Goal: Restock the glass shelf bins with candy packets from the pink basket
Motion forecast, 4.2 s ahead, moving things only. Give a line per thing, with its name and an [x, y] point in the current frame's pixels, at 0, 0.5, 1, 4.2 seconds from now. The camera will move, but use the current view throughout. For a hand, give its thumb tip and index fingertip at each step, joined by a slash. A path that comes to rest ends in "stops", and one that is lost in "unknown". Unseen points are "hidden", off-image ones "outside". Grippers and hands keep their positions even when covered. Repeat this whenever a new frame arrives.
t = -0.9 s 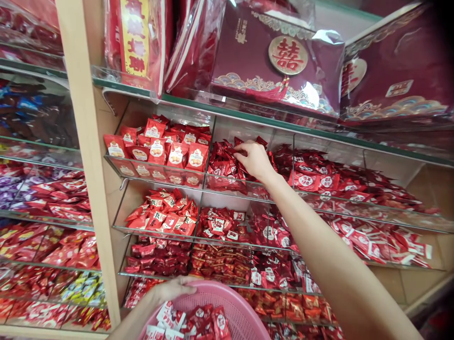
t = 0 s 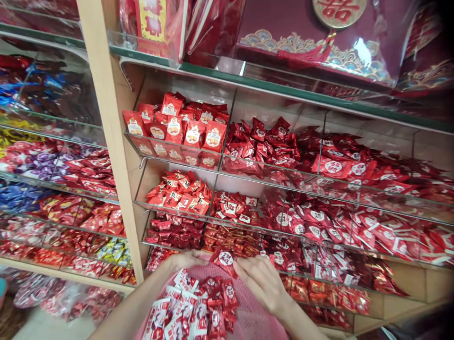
pink plastic basket: [211, 307] [204, 308] [205, 277] [210, 324]
red candy packet with round white label: [225, 260] [228, 288] hidden hidden
right hand: [251, 277]/[232, 265] [235, 288]/[234, 291] [226, 253]/[228, 254] [228, 276]/[228, 267]

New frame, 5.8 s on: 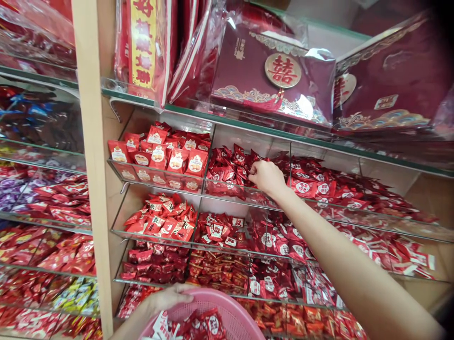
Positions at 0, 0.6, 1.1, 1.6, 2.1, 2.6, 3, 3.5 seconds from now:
pink plastic basket: [202, 319] [203, 325] [203, 329] outside outside outside outside outside
red candy packet with round white label: [250, 172] [254, 157] [261, 175] [219, 305] [208, 321] [206, 319] [203, 318] hidden
right hand: [253, 175]/[251, 175] [264, 161]/[263, 163] [273, 184]/[274, 185] [223, 290]/[227, 297] [213, 303]/[212, 309] [194, 333]/[184, 324] [209, 289]/[206, 296] outside

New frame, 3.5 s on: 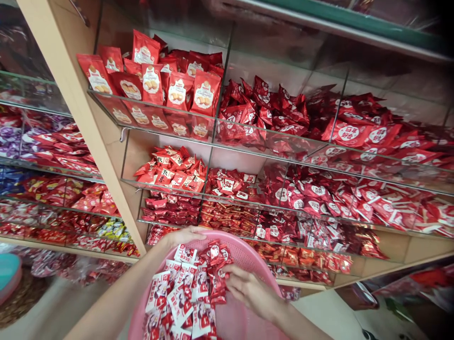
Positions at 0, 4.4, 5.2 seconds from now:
pink plastic basket: [209, 293] [208, 285] [215, 255]
right hand: [230, 287]/[228, 295] [222, 250]/[222, 241] [287, 110]/[292, 102]

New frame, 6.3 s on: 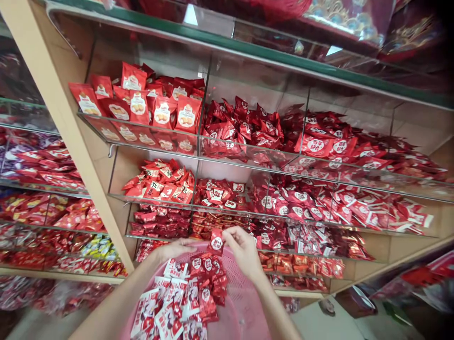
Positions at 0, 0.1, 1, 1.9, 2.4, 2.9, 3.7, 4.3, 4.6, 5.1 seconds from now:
pink plastic basket: [199, 297] [198, 298] [196, 302] [201, 307] [202, 310] [202, 309] [204, 276] [206, 279] [207, 279] [205, 270]
red candy packet with round white label: [217, 242] [216, 251] [214, 265] [220, 268] [227, 300] [222, 308] hidden hidden hidden hidden
red candy packet with round white label: hidden hidden hidden hidden hidden hidden hidden hidden [257, 133] [279, 111]
right hand: [225, 233]/[224, 239] [222, 239]/[223, 248] [218, 248]/[223, 260] [221, 253]/[226, 263] [226, 282]/[230, 281] [229, 292]/[229, 289] [267, 115]/[272, 120] [253, 143]/[251, 139] [256, 134]/[255, 131] [277, 106]/[277, 105]

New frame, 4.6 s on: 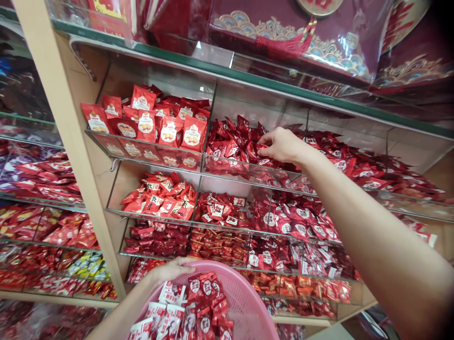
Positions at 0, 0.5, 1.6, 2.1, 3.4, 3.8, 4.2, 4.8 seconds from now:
pink plastic basket: [206, 306] [204, 296] [202, 321] [196, 329] hidden [202, 291] [202, 291] [200, 301]
red candy packet with round white label: [260, 151] [281, 134] [226, 278] hidden hidden hidden hidden hidden
red candy packet with round white label: hidden hidden hidden hidden hidden hidden [257, 144] [236, 211]
right hand: [258, 152]/[257, 149] [280, 130]/[280, 129] [236, 293]/[230, 293] [231, 337]/[226, 339] [251, 194]/[246, 196] [248, 145]/[255, 150] [262, 129]/[259, 134] [249, 204]/[246, 209]

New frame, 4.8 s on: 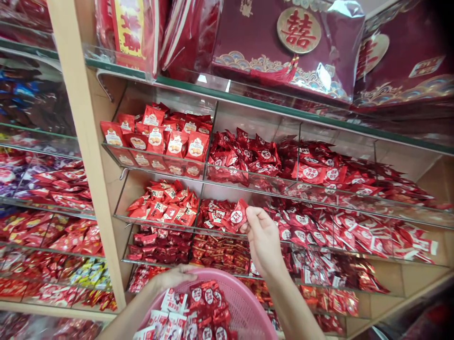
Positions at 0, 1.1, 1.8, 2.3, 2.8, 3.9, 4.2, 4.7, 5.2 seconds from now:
pink plastic basket: [202, 309] outside outside [204, 320] [204, 304] [197, 339] outside outside outside
red candy packet with round white label: [237, 216] [228, 304] hidden hidden hidden hidden hidden hidden hidden
red candy packet with round white label: [266, 155] [266, 155] [266, 155] [266, 155] [264, 155] [233, 286] [221, 290] [219, 294] [229, 296]
right hand: [249, 209]/[246, 215] [240, 318]/[232, 321] outside [249, 225]/[243, 227] [258, 155]/[266, 149] [232, 272]/[229, 274] [222, 295]/[221, 285] [215, 301]/[216, 281] [225, 304]/[224, 290]

